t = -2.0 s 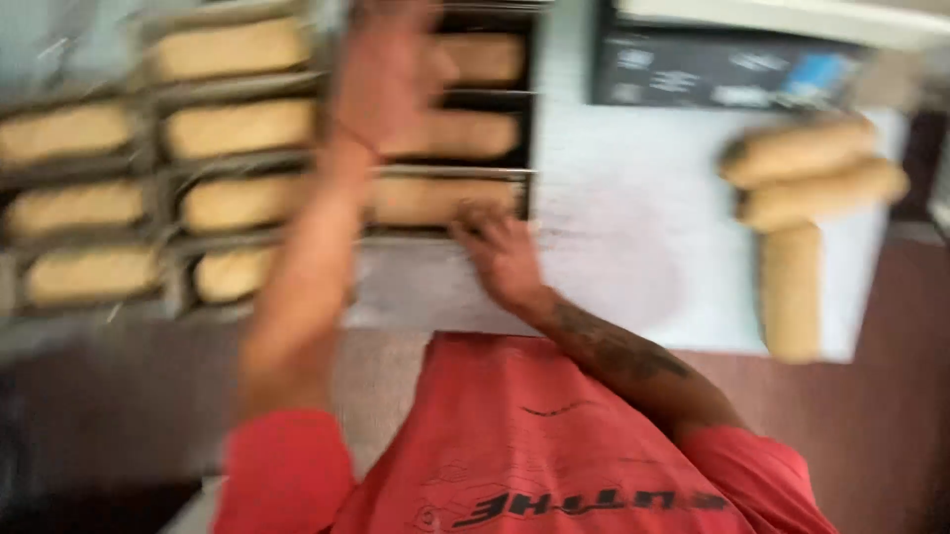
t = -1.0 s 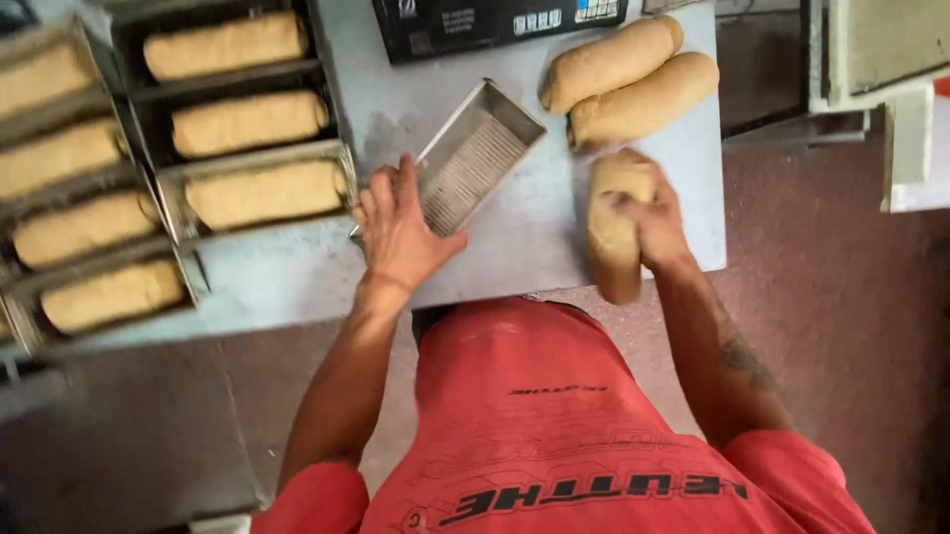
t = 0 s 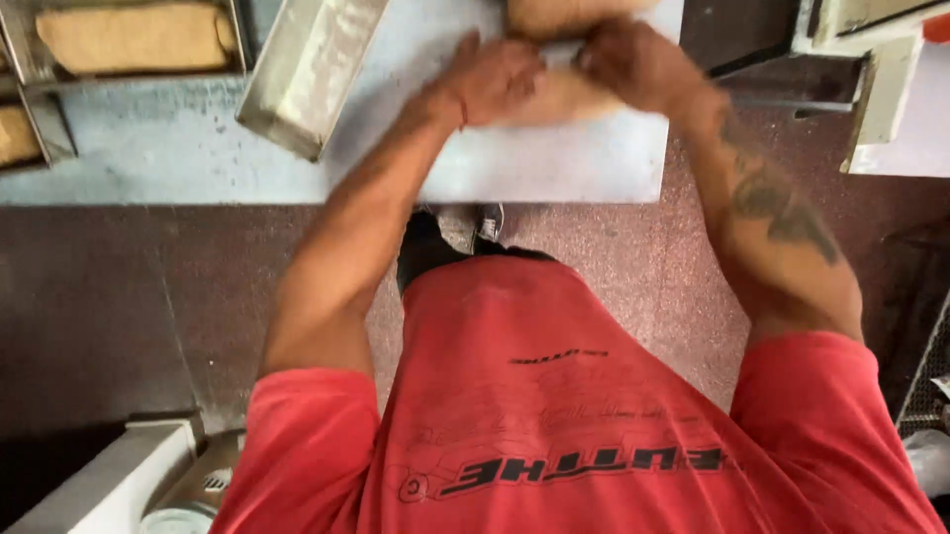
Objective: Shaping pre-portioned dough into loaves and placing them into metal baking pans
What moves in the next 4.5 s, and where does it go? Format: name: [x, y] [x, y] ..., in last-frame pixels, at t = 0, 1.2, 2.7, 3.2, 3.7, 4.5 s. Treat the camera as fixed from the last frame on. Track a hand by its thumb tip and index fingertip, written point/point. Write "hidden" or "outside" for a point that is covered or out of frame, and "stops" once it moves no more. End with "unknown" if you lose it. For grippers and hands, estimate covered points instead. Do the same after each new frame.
rolled dough loaf: [561, 96] [502, 138] [141, 140] stops
rolled dough loaf: [572, 15] [572, 15] [572, 15] outside [652, 89] [523, 148]
dark metal loaf pan: hidden hidden hidden outside [395, 15] outside
left hand: [537, 92]/[534, 83] [448, 164]/[410, 140] outside unknown
right hand: [583, 66]/[588, 68] [554, 110]/[573, 58] [310, 50]/[289, 20] outside [653, 22]/outside [563, 173]/[549, 108]

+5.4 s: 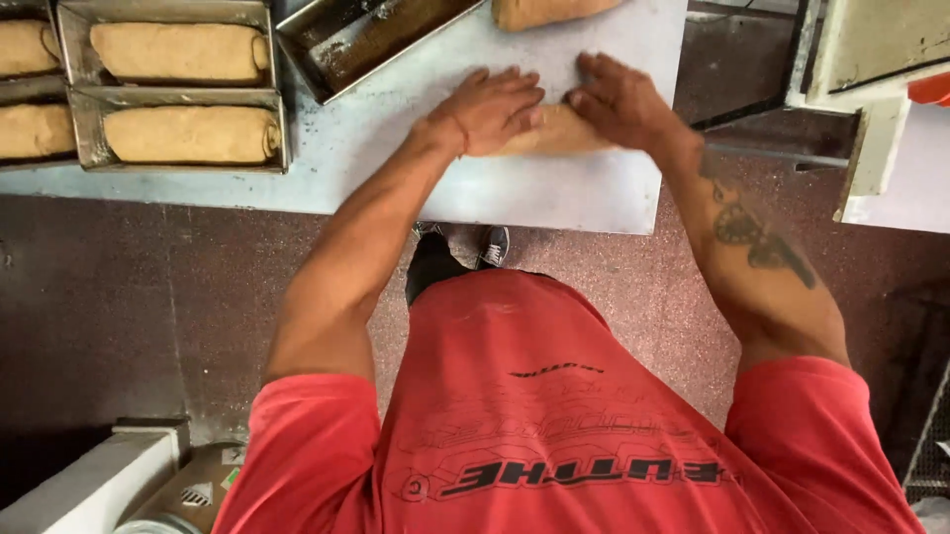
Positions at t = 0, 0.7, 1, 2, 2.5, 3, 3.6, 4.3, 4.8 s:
rolled dough loaf: [552, 131] [544, 181] [529, 172] [350, 1] outside outside stops
rolled dough loaf: [552, 10] [552, 10] [552, 10] [552, 10] [552, 10] outside [617, 92] [578, 160] [581, 142]
dark metal loaf pan: [371, 33] [371, 33] [371, 33] outside outside outside stops
silver metal loaf pan: outside outside outside outside outside outside [389, 75] [395, 91] [395, 91]
left hand: [542, 123]/[545, 96] [485, 191]/[460, 174] [475, 181]/[439, 150] [289, 22]/[285, 16] outside unknown
right hand: [572, 103]/[566, 95] [604, 192]/[623, 168] [574, 171]/[601, 132] [378, 1]/outside outside outside [647, 59]/[668, 21] [578, 189]/[579, 116] [596, 122]/[588, 85]

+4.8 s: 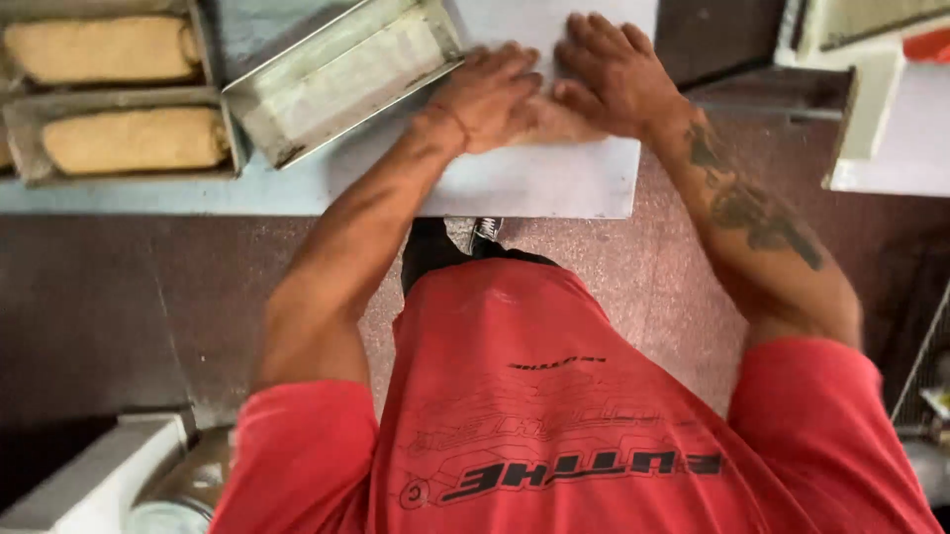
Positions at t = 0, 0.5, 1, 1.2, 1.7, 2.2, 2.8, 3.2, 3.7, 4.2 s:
rolled dough loaf: [552, 119] [537, 143] [542, 148] [541, 147] [541, 174] [552, 145] [539, 162] [398, 104] [321, 81] [330, 74]
left hand: [540, 125]/[535, 93] [472, 171]/[448, 151] [493, 169]/[470, 167] [470, 163]/[467, 153] [521, 200]/[537, 154] [533, 166]/[551, 114] [489, 172]/[456, 156] [335, 143]/[319, 114] [292, 128]/[241, 82] [347, 112]/[340, 80]
right hand: [566, 97]/[557, 54] [601, 167]/[631, 141] [586, 174]/[606, 155] [622, 159]/[624, 144] [565, 197]/[561, 147] [589, 147]/[559, 112] [589, 180]/[614, 147] [453, 92]/[456, 43] [368, 44]/[352, 11] [369, 136]/[344, 97]

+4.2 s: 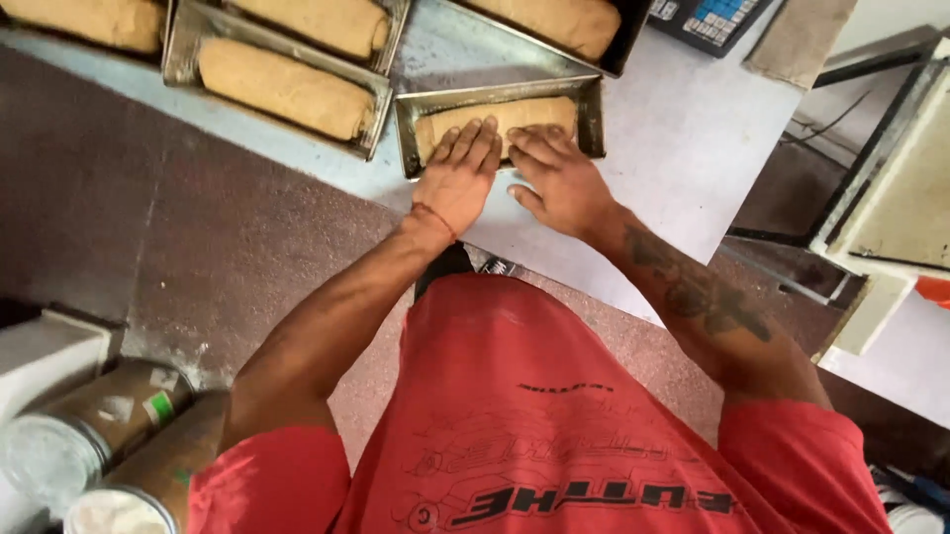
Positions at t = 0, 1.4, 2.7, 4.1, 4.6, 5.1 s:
rolled dough loaf: [497, 126] [471, 188] [453, 181] [364, 127] stops
silver metal loaf pan: [500, 125] [478, 190] [456, 179] [395, 151] stops
dark loaf pan with dough: hidden outside [510, 0] [527, 62] stops
left hand: [491, 159]/[500, 133] outside outside outside unknown
right hand: [508, 188]/[504, 150] [572, 173]/[584, 172] [565, 163]/[570, 148] outside outside outside

